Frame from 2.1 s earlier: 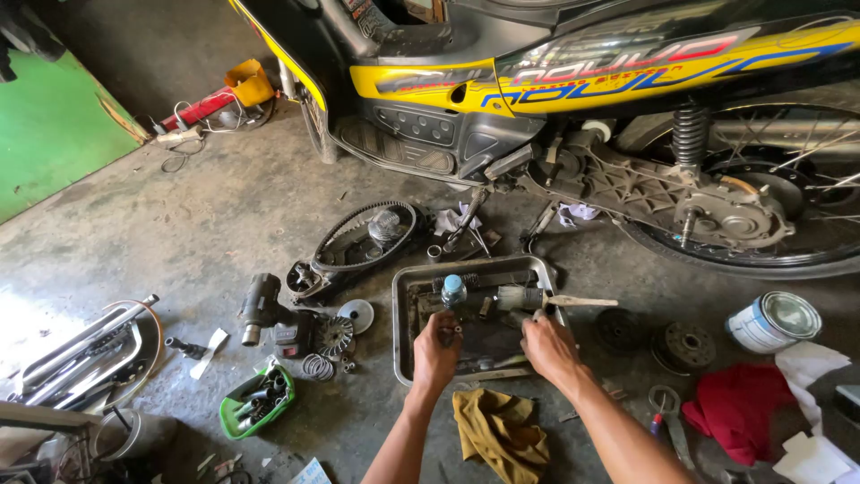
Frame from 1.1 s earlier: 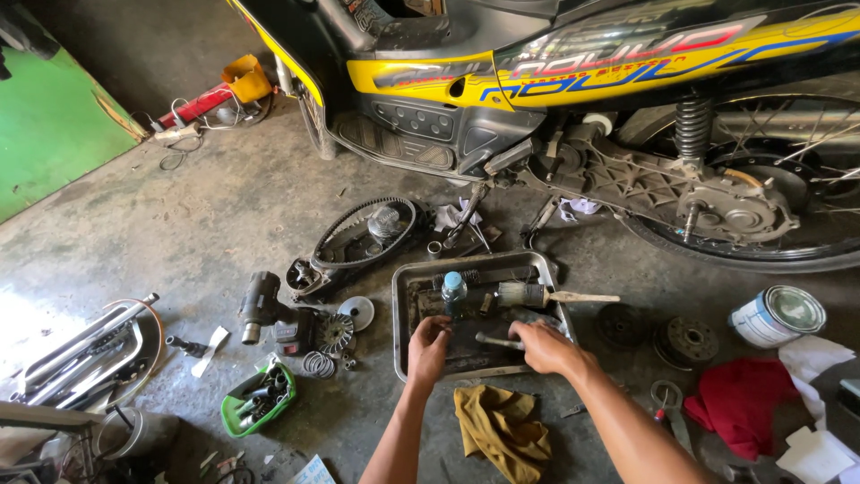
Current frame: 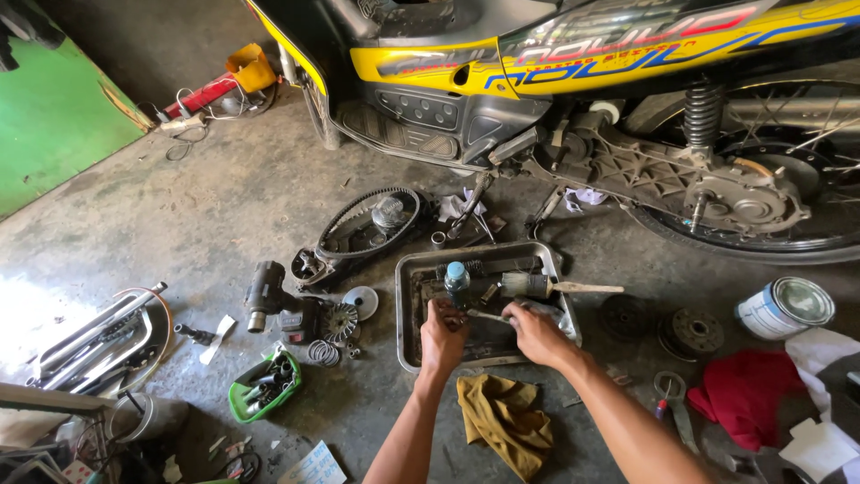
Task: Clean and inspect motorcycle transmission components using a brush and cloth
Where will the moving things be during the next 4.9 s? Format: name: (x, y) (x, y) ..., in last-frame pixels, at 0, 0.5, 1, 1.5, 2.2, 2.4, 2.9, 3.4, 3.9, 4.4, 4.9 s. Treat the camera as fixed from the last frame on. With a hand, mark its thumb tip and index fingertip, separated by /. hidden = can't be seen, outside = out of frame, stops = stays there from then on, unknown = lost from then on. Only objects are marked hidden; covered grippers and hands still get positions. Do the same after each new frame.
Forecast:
white toothbrush: (493, 317) (523, 322) (489, 316) (490, 314) (498, 305) (495, 308) (495, 311) (509, 316) (489, 315) (493, 319) (509, 325)
left hand: (465, 326)/(452, 307) (465, 328)/(457, 310) (473, 325)/(455, 306) (469, 322)/(453, 305) (469, 322)/(459, 297) (471, 322)/(455, 298) (470, 321)/(454, 300) (465, 323)/(453, 301) (478, 325)/(465, 306) (477, 330)/(462, 297) (478, 331)/(476, 320)
right hand: (512, 325)/(502, 320) (539, 330)/(528, 323) (510, 321)/(498, 316) (506, 321)/(496, 316) (512, 314)/(504, 306) (510, 314)/(500, 310) (510, 317)/(501, 313) (518, 319)/(513, 317) (501, 320)/(497, 319) (505, 325)/(502, 323) (517, 329)/(513, 331)

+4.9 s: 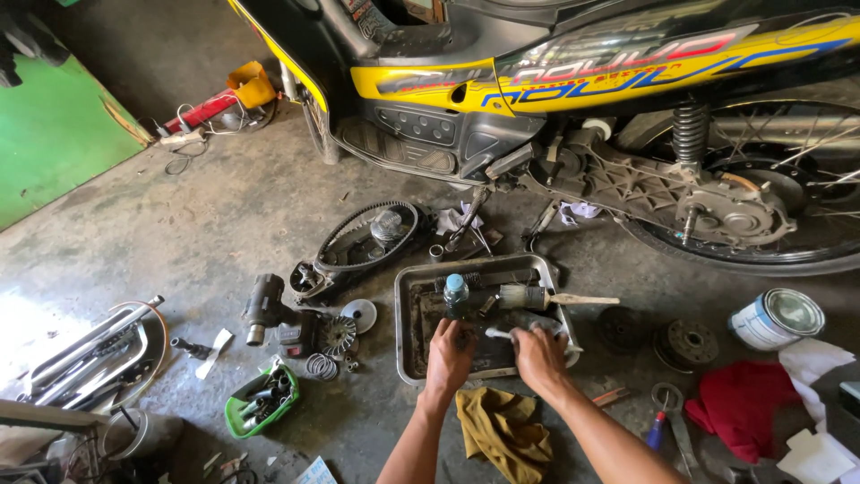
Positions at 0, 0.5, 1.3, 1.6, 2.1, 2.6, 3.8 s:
white toothbrush: (508, 335) (490, 332) (483, 324) (484, 319) (502, 329) (479, 322) (486, 326)
left hand: (477, 341)/(474, 330) (469, 340)/(461, 318) (465, 339)/(457, 314) (458, 337)/(455, 315) (465, 334)/(460, 312) (462, 329)/(447, 311) (464, 338)/(452, 322)
right hand: (515, 339)/(511, 341) (497, 337)/(493, 334) (492, 332)/(488, 329) (494, 330)/(491, 327) (509, 337)/(508, 333) (494, 330)/(490, 325) (498, 334)/(496, 331)

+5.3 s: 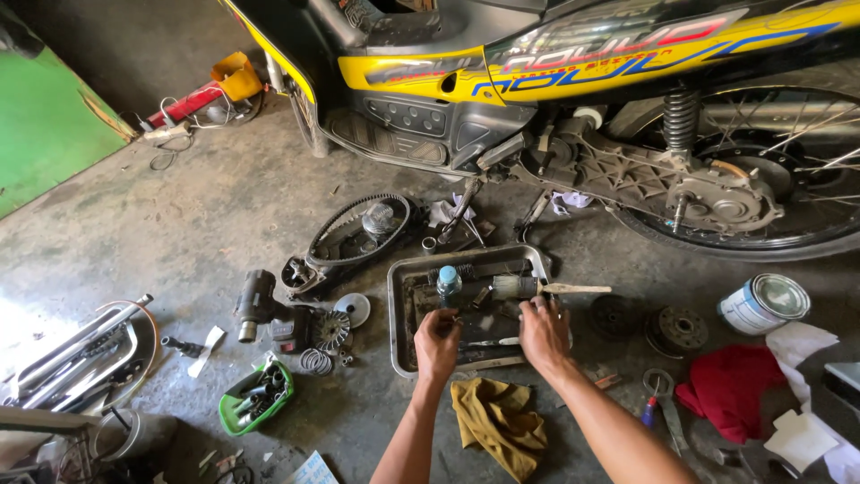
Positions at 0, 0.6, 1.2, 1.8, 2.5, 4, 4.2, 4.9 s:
small dark piece of abrasive cloth: (535, 308) (512, 306) (468, 318) (467, 311) (466, 312) (467, 309) (469, 318) (471, 323)
right hand: (523, 316)/(523, 311) (506, 313)/(507, 308) (481, 326)/(468, 317) (482, 322)/(470, 311) (481, 322)/(470, 313) (478, 328)/(470, 318) (480, 328)/(471, 321) (482, 334)/(470, 324)

